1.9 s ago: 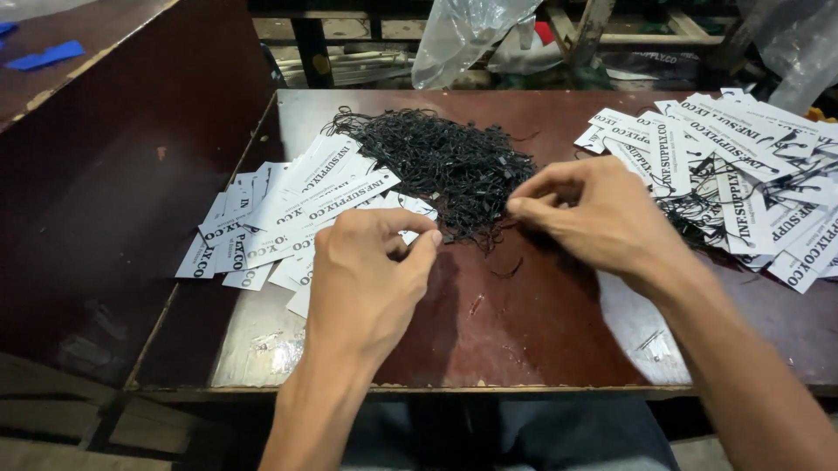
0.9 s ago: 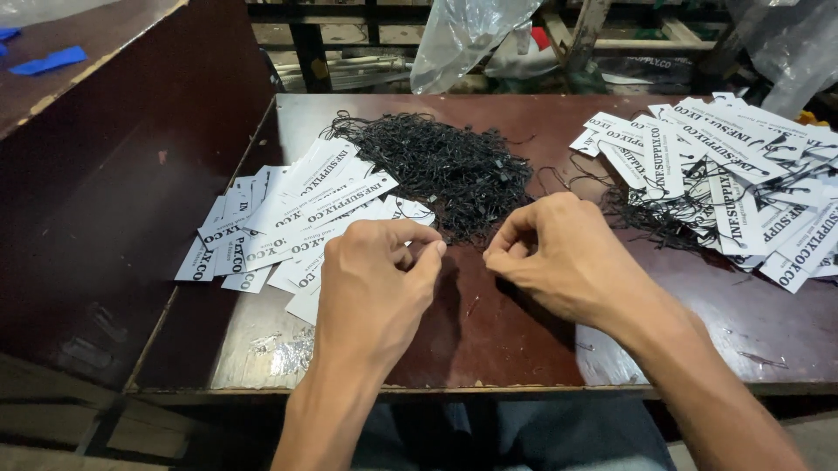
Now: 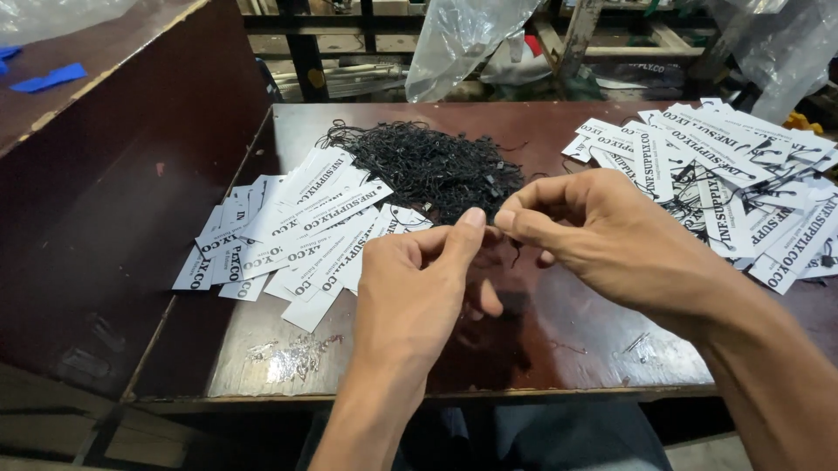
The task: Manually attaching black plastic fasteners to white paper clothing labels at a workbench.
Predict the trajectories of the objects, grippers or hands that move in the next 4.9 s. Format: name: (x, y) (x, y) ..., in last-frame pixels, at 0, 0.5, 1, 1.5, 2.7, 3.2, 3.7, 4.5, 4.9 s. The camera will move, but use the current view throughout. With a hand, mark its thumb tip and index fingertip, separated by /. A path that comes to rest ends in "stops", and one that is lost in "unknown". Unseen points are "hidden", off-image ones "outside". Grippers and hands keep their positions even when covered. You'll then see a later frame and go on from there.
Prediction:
tangled pile of black fasteners: (429, 170) (429, 170) (448, 165) (462, 174) (436, 168) (439, 172) (439, 170) (426, 157) (426, 157)
left hand: (480, 212)/(513, 262) (463, 208)/(473, 225) (435, 169)/(449, 204) (432, 134)/(445, 178) (328, 173)/(342, 213) (336, 132)/(350, 157) (342, 132)/(359, 157) (347, 152)/(364, 177) (421, 175)/(431, 193)
right hand: (497, 215)/(495, 260) (467, 228)/(455, 252) (466, 216)/(459, 218) (472, 210)/(467, 198) (478, 219)/(474, 215) (490, 217)/(485, 215) (484, 217)/(478, 214) (505, 206)/(496, 205) (441, 211)/(412, 226)

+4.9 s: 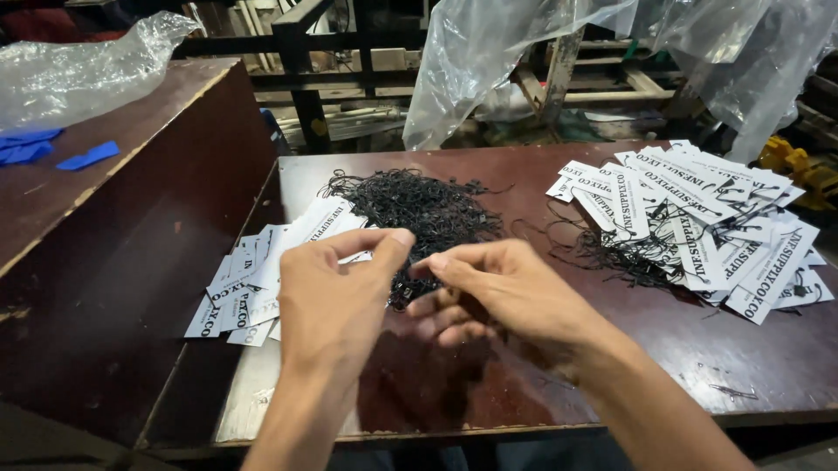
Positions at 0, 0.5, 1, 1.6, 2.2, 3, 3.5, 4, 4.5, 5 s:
white paper clothing label: (330, 261) (319, 265) (311, 268) (308, 263) (362, 247) (386, 250) (395, 248) (425, 299) (431, 293) (435, 287)
black plastic string fastener: (416, 266) (420, 268) (467, 244) (463, 245) (435, 246) (439, 239) (438, 238) (439, 244) (431, 246) (436, 265)
left hand: (408, 235)/(418, 248) (405, 246)/(419, 260) (380, 241)/(362, 230) (364, 239)/(348, 207) (416, 230)/(406, 212) (433, 241)/(432, 237) (436, 245)/(424, 225) (446, 259)/(454, 239) (427, 246)/(439, 236) (428, 241)/(436, 239)
right hand: (428, 262)/(404, 275) (454, 283)/(426, 254) (474, 219)/(497, 194) (462, 231)/(463, 219) (438, 242)/(433, 244) (433, 238)/(424, 241) (443, 232)/(421, 233) (439, 225)/(437, 244) (432, 239)/(426, 252) (431, 237)/(449, 236)

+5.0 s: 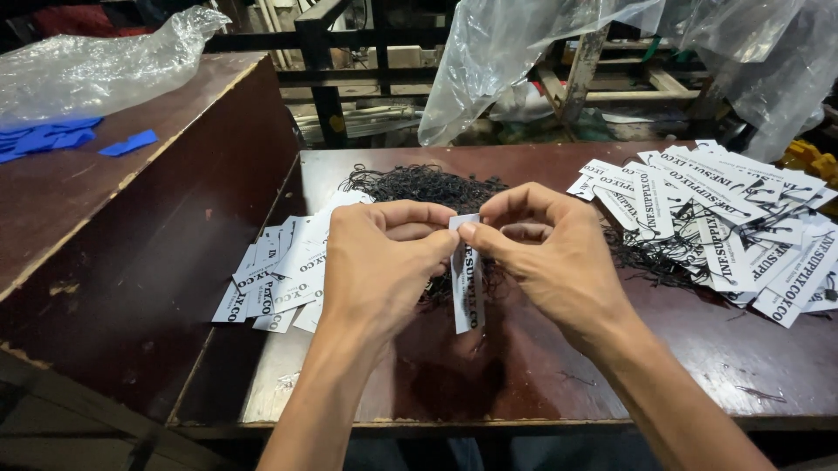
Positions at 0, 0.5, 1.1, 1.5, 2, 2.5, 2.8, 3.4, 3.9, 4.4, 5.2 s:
tangled pile of black fasteners: (429, 194) (429, 194) (429, 194) (429, 194) (429, 194) (429, 194) (429, 194) (429, 194) (429, 194) (429, 194) (432, 217)
white paper clothing label: (466, 275) (464, 263) (433, 222) (409, 214) (412, 213) (415, 215) (429, 215) (518, 234) (574, 218) (679, 189) (633, 201)
black plastic string fastener: (465, 255) (460, 238) (435, 219) (417, 218) (431, 224) (445, 230) (458, 231) (502, 237) (539, 202) (659, 183) hidden
left hand: (458, 231)/(465, 229) (444, 232)/(452, 227) (403, 191)/(405, 190) (371, 193)/(371, 195) (369, 201)/(365, 208) (370, 203)/(366, 210) (381, 204)/(375, 210) (466, 214)/(467, 215) (513, 211)/(500, 203) (466, 232)/(467, 228) (422, 267)/(422, 253)
right hand: (460, 228)/(478, 227) (460, 228)/(461, 238) (459, 236)/(459, 252) (453, 251)/(457, 262) (490, 257)/(489, 266) (525, 260)/(527, 267) (553, 265)/(554, 267) (539, 254)/(531, 241) (585, 256)/(574, 263) (664, 205)/(671, 211) (548, 251)/(546, 238)

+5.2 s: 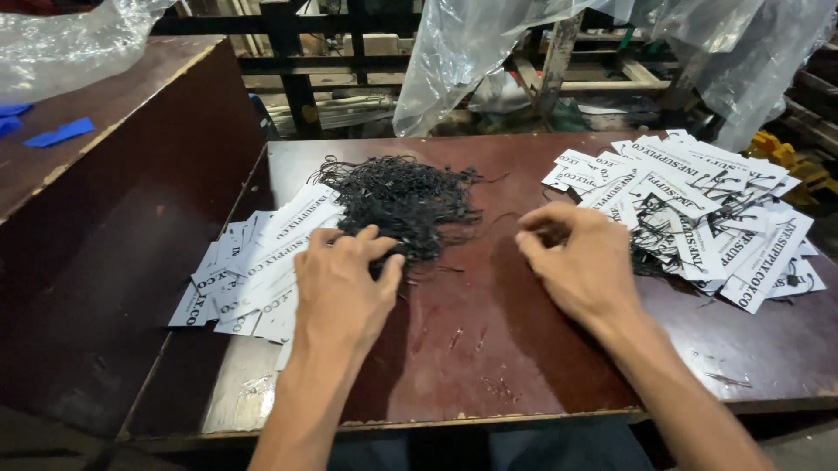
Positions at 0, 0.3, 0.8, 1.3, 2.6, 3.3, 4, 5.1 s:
tangled pile of black fasteners: (399, 209) (378, 209) (372, 215) (360, 219) stops
black plastic string fastener: hidden (470, 232) (470, 232) (469, 232) (489, 233) (469, 271) (453, 265) (480, 298)
left hand: (394, 261)/(393, 247) (358, 261)/(354, 249) (388, 265)/(386, 241) (325, 254)/(332, 233) (361, 263)/(372, 247) (466, 253)/(469, 233) (431, 244)/(446, 250) (344, 247)/(343, 237)
right hand: (522, 242)/(520, 229) (568, 223)/(564, 212) (492, 233)/(483, 220) (486, 247)/(473, 238) (492, 172)/(477, 208) (465, 229)/(453, 222) (464, 239)/(462, 264) (483, 205)/(469, 206)

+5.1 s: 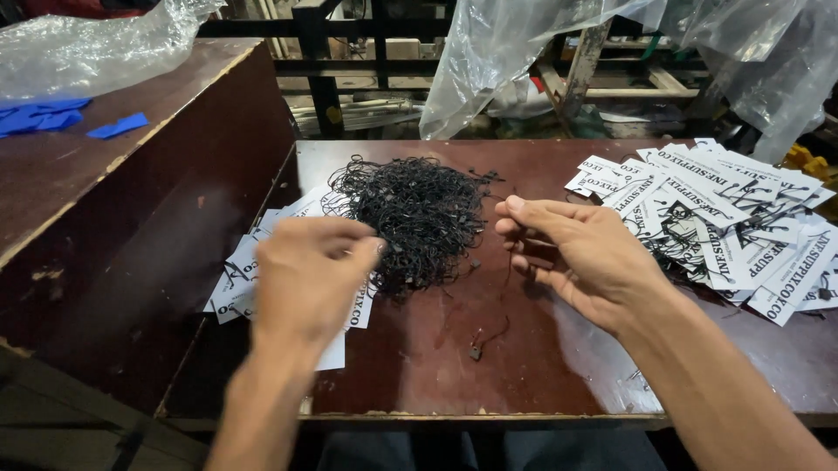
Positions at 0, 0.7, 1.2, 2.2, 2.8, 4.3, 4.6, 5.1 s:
white paper clothing label: (279, 225) (294, 228) (391, 238) (466, 255) (466, 268) (407, 253) (436, 234) (538, 254)
black plastic string fastener: (504, 298) (474, 303) (489, 312) (495, 303) (499, 306) (511, 206) (521, 199) (564, 218)
left hand: (376, 243)/(374, 234) (302, 249)/(286, 210) (403, 228)/(401, 209) (473, 246)/(468, 204) (473, 252)/(468, 221) (415, 236)/(406, 230) (442, 215)/(431, 217) (553, 246)/(540, 237)
right hand: (512, 207)/(498, 208) (474, 245)/(469, 243) (474, 234)/(464, 226) (495, 220)/(466, 221) (479, 216)/(472, 229) (590, 197)/(576, 208) (608, 206)/(600, 217) (572, 213)/(555, 217)

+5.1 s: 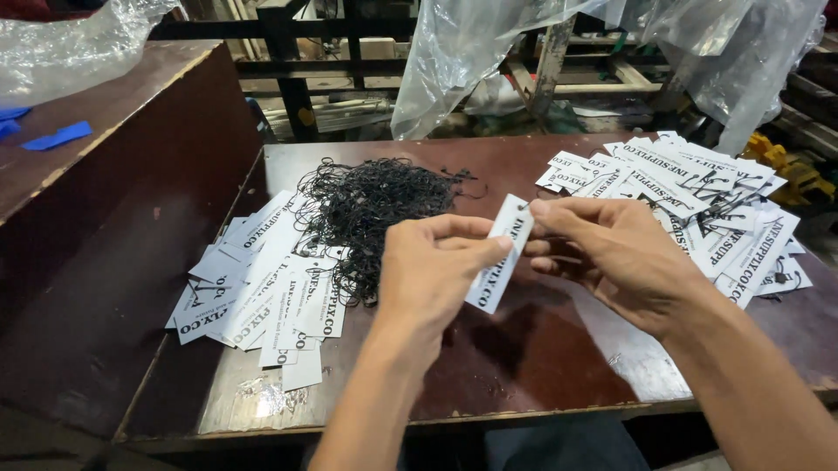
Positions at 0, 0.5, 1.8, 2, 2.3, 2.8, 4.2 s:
white paper clothing label: (499, 254) (611, 176) (623, 200) stops
black plastic string fastener: (526, 216) (651, 194) hidden hidden hidden hidden hidden
black plastic string fastener: hidden hidden hidden hidden hidden (443, 237) (407, 269)
left hand: (515, 245)/(503, 236) (482, 252)/(476, 248) (353, 263)/(361, 268) (337, 268)/(348, 275) (333, 280)/(347, 275) (341, 267)/(349, 259) (400, 237)/(413, 248)
right hand: (534, 211)/(520, 215) (658, 177)/(656, 178) (628, 207)/(654, 216) (540, 219)/(558, 235) (461, 251)/(476, 246) (445, 229)/(447, 239) (414, 270)/(407, 291)

